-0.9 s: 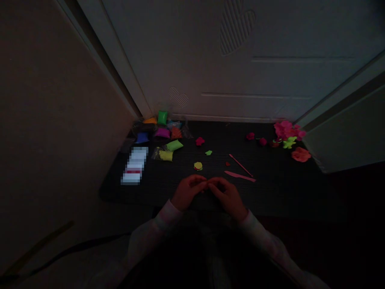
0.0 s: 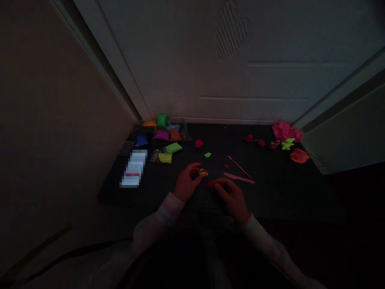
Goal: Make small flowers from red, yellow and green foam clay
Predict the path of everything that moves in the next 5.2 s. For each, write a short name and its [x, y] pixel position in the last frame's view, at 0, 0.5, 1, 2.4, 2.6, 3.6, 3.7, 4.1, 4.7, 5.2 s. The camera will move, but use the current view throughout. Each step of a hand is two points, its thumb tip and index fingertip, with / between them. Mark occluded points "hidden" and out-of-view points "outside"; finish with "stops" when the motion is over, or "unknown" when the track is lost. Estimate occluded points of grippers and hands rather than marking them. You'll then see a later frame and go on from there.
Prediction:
orange-brown clay piece: [212, 184] [218, 205] [219, 204] [228, 201] [230, 201] [229, 192] [227, 188] [216, 185] [217, 186] [213, 201]
layered yellow, red and green clay stack: [203, 173] [216, 195] [217, 194] [218, 195] [223, 198] [207, 184] [206, 186] [203, 186] [199, 183] [207, 188]
left hand: [205, 176]/[203, 167] [213, 198]/[215, 187] [214, 203]/[215, 189] [212, 196]/[213, 186] [212, 202]/[217, 193] [198, 182]/[204, 179] [196, 181]/[204, 180] [205, 188]/[205, 182] [203, 186]/[200, 180] [209, 192]/[208, 182]
right hand: [215, 185]/[214, 184] [225, 211]/[222, 207] [227, 210]/[225, 206] [233, 203]/[232, 203] [234, 203]/[231, 202] [231, 188]/[230, 188] [229, 185]/[228, 184] [217, 186]/[216, 183] [217, 187]/[216, 183] [218, 205]/[216, 201]

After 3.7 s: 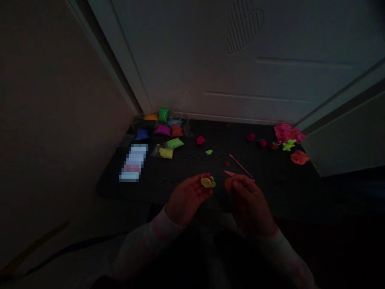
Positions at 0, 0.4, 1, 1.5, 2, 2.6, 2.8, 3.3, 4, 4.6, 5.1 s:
orange-brown clay piece: [229, 185] [217, 182] [218, 183] [216, 197] [220, 194] [225, 198] [224, 198] [221, 187] [215, 181] stops
layered yellow, red and green clay stack: [208, 182] [205, 182] [201, 180] [210, 184] [214, 186] [217, 197] [217, 198] [203, 183] [194, 166] [197, 160] [197, 161]
left hand: [199, 177]/[206, 176] [208, 184]/[208, 178] [205, 182]/[202, 176] [213, 188]/[211, 179] [211, 193]/[215, 181] [214, 197]/[212, 189] [213, 198]/[212, 190] [196, 178]/[201, 179] [199, 171]/[198, 166] [201, 162]/[201, 154] [217, 188]/[216, 179]
right hand: [232, 182]/[230, 181] [218, 183]/[217, 180] [218, 184]/[217, 180] [221, 201]/[220, 198] [226, 205]/[225, 201] [232, 208]/[230, 204] [231, 209]/[230, 204] [224, 186]/[223, 185] [217, 181]/[215, 181] [227, 179]/[223, 176] [229, 169]/[229, 164]

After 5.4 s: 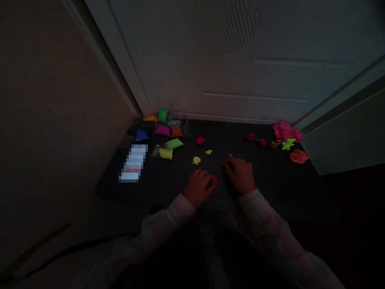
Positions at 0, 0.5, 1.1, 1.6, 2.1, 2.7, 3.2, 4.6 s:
orange-brown clay piece: [214, 181] [212, 182] [211, 186] [209, 185] [206, 182] [204, 180] [204, 180] [207, 185]
tiny brown clay scrap: [225, 165] [216, 179] [235, 170] [213, 181] [216, 159] [216, 164] [216, 164] [218, 161]
left hand: [215, 186]/[216, 181] [215, 186]/[215, 183] [214, 188]/[212, 186] [213, 187]/[211, 184] [206, 179]/[205, 179] [205, 181]/[203, 177] [203, 179]/[203, 177] [208, 181]/[206, 182]
right hand: [224, 165]/[224, 165] [217, 182]/[214, 179] [231, 170]/[225, 168] [214, 180]/[212, 180] [218, 162]/[212, 160] [225, 167]/[222, 164] [215, 163]/[212, 165] [208, 189]/[204, 182]

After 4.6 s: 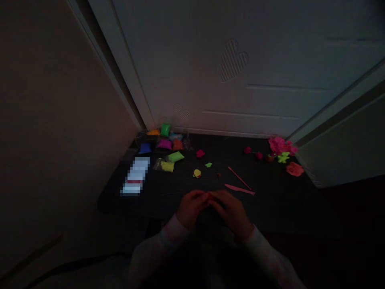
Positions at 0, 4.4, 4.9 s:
left hand: [210, 194]/[208, 195] [196, 181]/[203, 166] unknown
right hand: [210, 202]/[206, 196] [235, 177]/[228, 153] [225, 186]/[226, 160]

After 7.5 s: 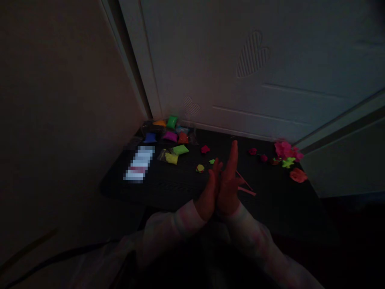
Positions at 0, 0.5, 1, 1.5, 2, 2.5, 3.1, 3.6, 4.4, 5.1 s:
orange-brown clay piece: hidden hidden hidden hidden [215, 187] [213, 185] [211, 182] [208, 186] [219, 183] [203, 191]
left hand: [209, 169]/[218, 160] [201, 165]/[220, 159] [201, 166]/[215, 159] [200, 166]/[214, 159] [201, 163]/[220, 157] [200, 167]/[209, 157] [197, 160]/[218, 153] [189, 157]/[211, 146] [218, 184]/[221, 181] [193, 165]/[213, 166]

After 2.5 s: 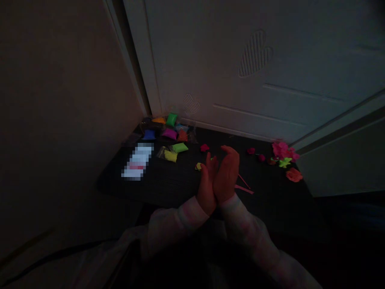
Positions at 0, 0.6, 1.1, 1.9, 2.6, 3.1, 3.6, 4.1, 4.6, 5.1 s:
orange-brown clay piece: [213, 183] [210, 180] [209, 183] [219, 181] [203, 189] [206, 188] [210, 187] [211, 184] stops
left hand: [201, 165]/[210, 155] [197, 158]/[219, 152] [190, 154]/[212, 144] [219, 181]/[222, 179] [193, 163]/[213, 164] [193, 162]/[210, 151] [193, 158]/[210, 149] [193, 156]/[210, 147] stops
right hand: [230, 158]/[222, 149] [243, 154]/[229, 149] [212, 189]/[211, 181] [221, 186]/[219, 179] [206, 190]/[204, 188] [225, 163]/[222, 154] [227, 159]/[219, 156] [228, 155]/[217, 154] stops

